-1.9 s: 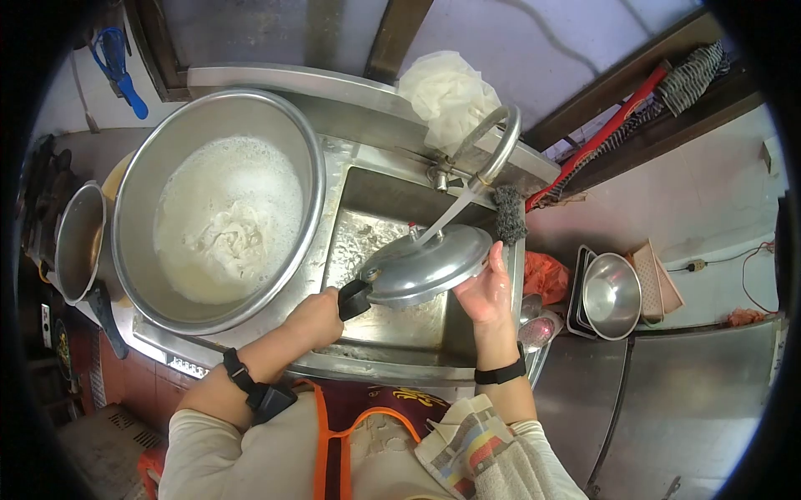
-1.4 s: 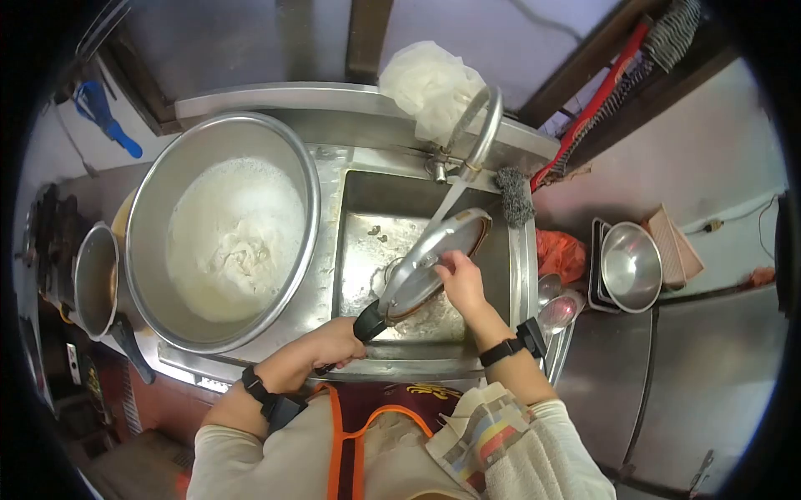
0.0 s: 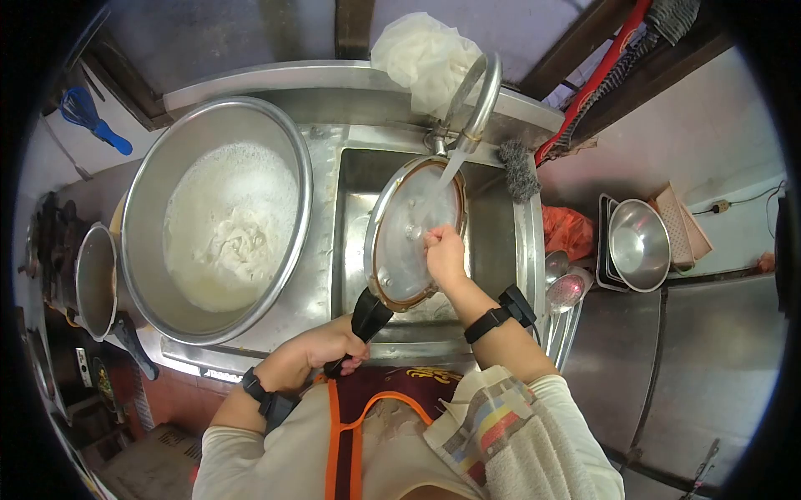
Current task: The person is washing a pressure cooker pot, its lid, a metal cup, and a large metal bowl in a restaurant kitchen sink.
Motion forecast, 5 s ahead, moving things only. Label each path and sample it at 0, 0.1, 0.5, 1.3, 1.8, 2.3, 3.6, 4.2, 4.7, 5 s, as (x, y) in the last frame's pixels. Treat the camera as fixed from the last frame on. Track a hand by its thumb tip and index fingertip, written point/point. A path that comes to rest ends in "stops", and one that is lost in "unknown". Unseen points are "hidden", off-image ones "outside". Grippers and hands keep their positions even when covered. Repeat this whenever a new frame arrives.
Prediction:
left hand: (367, 355)/(363, 352) (364, 354)/(360, 351) (357, 358)/(350, 354) (360, 355)/(351, 351) (360, 359)/(354, 355) (359, 347)/(362, 335) (322, 313)/(318, 290) stops
right hand: (427, 235)/(429, 238) (426, 234)/(430, 237) (423, 236)/(433, 235) (423, 216)/(430, 208) (417, 215)/(422, 210) (434, 218)/(432, 217) (445, 206)/(442, 192) (443, 219)/(445, 210) (458, 203)/(458, 189) (452, 176)/(457, 143)

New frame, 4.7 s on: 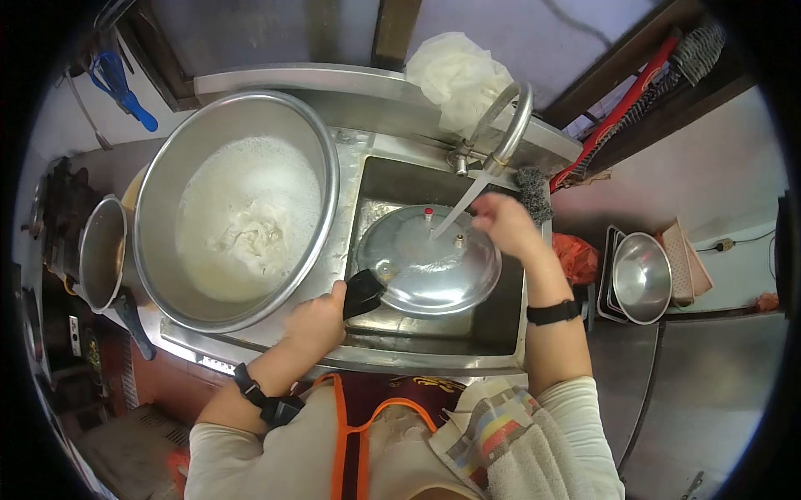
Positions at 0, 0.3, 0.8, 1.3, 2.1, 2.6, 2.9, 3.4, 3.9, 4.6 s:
pressure cooker lid with black handle: (428, 260) (422, 254) (423, 256) (433, 254) (458, 251) (494, 282) (479, 326) (567, 341) (479, 315) (64, 266)
pressure cooker pot with black handle: (106, 254) (106, 254) (106, 254) (106, 254) (106, 254) (106, 254) (106, 254) (106, 254) (106, 254) (100, 279)
left hand: (332, 321)/(334, 297) (331, 316)/(330, 294) (327, 312)/(329, 293) (331, 306)/(336, 288) (358, 363)/(358, 332) (389, 431)/(391, 422) (374, 445)/(382, 428) (224, 384)/(231, 375) (136, 359)/(147, 348) (119, 331)/(128, 323)
right hand: (475, 222)/(477, 208) (472, 195)/(479, 163) (473, 199)/(478, 168) (479, 200)/(479, 165) (548, 286)/(550, 273) (414, 416)/(383, 372) (389, 418)/(385, 375) (454, 396)/(484, 387) (458, 411)/(487, 394) (96, 334)/(76, 288)

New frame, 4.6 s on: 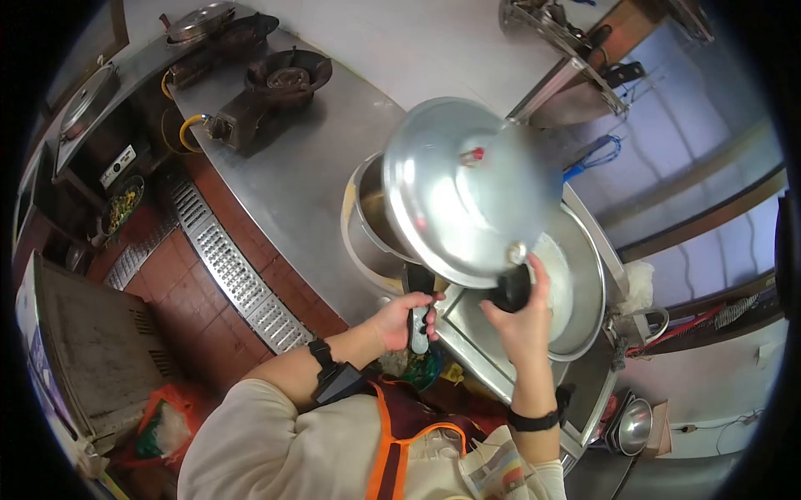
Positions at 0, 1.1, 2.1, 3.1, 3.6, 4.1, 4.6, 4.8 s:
pressure cooker lid with black handle: (468, 191) (396, 191) (403, 191) (410, 194) (410, 197) (402, 196) (405, 192) (409, 193)
pressure cooker pot with black handle: (379, 210) (357, 219) (359, 218) (366, 219) (368, 222) (369, 224) (369, 218) (366, 217)
left hand: (428, 298)/(443, 299) (387, 292)/(385, 299) (381, 287)/(377, 294) (395, 292)/(393, 297) (393, 288)/(392, 295) (389, 258)/(414, 266) (379, 259)/(396, 267) (361, 282)/(367, 288)
right hand: (490, 305)/(533, 258) (412, 281)/(454, 230) (410, 283)/(455, 235) (419, 283)/(464, 238) (420, 286)/(464, 239) (389, 267)/(437, 258) (411, 279)/(387, 275) (395, 291)/(386, 278)

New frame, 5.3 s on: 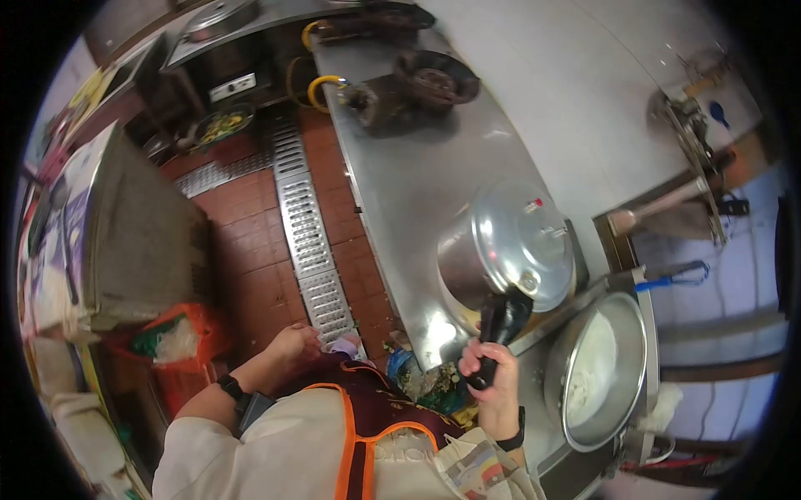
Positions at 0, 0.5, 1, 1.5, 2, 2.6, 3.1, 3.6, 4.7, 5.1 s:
pressure cooker lid with black handle: (522, 247) (291, 164) (232, 208) (263, 160) (252, 118) (267, 60) (282, 63) (293, 63) hidden hidden
pressure cooker pot with black handle: (476, 260) (265, 202) (225, 234) (256, 182) (244, 135) (255, 73) (273, 73) (286, 66) hidden hidden
left hand: (316, 332)/(317, 332) (244, 303)/(248, 302) (181, 284)/(184, 284) (204, 252)/(206, 251) (190, 203)/(193, 203) (191, 107)/(194, 108) (259, 51)/(262, 50) (304, 42)/(308, 42) stops
right hand: (485, 348)/(477, 337) (317, 280)/(310, 264) (247, 236)/(244, 243) (277, 180)/(275, 187) (259, 128)/(259, 134) (267, 70)/(266, 75) (279, 75)/(279, 76) (280, 64)/(283, 72) (298, 71)/(304, 78) (302, 71)/(306, 78)

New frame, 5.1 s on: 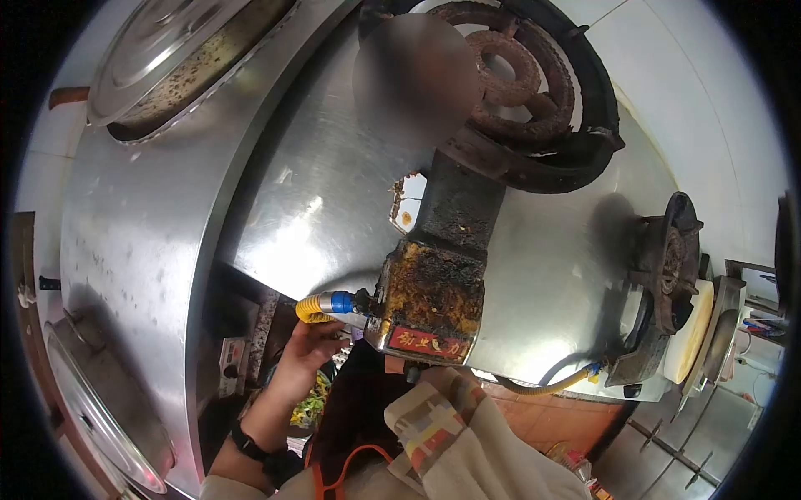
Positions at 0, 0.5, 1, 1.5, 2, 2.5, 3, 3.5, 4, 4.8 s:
left hand: (332, 348)/(327, 314) (349, 368)/(353, 346) (393, 400)/(394, 386) (519, 469)/(517, 454) (623, 456)/(625, 445) (709, 405)/(708, 398) (673, 446)/(671, 442) (673, 438)/(672, 434) (674, 458)/(672, 458) outside
right hand: (416, 365)/(416, 348) (423, 333)/(412, 321) (463, 399)/(451, 391) (531, 476)/(527, 467) outside outside outside outside outside outside

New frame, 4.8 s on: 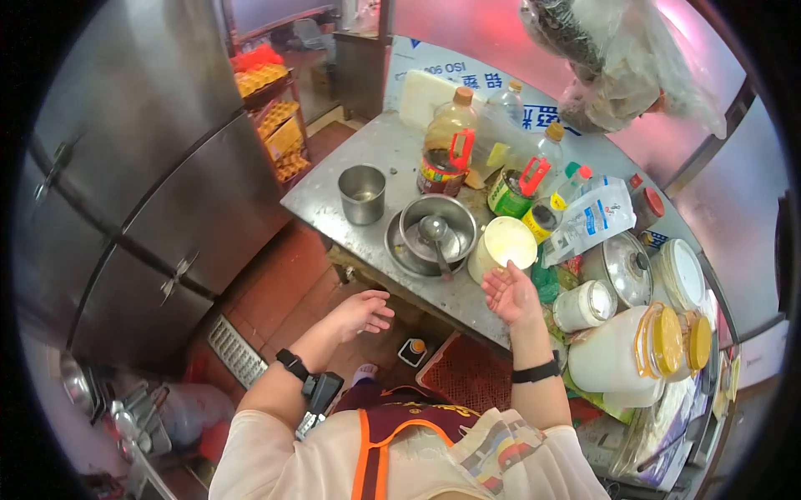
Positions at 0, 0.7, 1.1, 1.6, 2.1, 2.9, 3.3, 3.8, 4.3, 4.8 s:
stacked steel bowls with ladle: (433, 234) (433, 234) (402, 281) (284, 420) outside hidden hidden hidden hidden hidden
cream plastic tub: (504, 250) (501, 273) (510, 305) (405, 319) (285, 481) hidden hidden hidden hidden hidden
left hand: (382, 303)/(386, 297) (404, 261)/(400, 260) (373, 311)/(372, 302) (291, 459)/(282, 449) outside unknown
right hand: (512, 261)/(494, 271) (516, 290)/(512, 301) (535, 326)/(530, 334) (441, 332)/(432, 336) (300, 491)/(305, 492) unknown

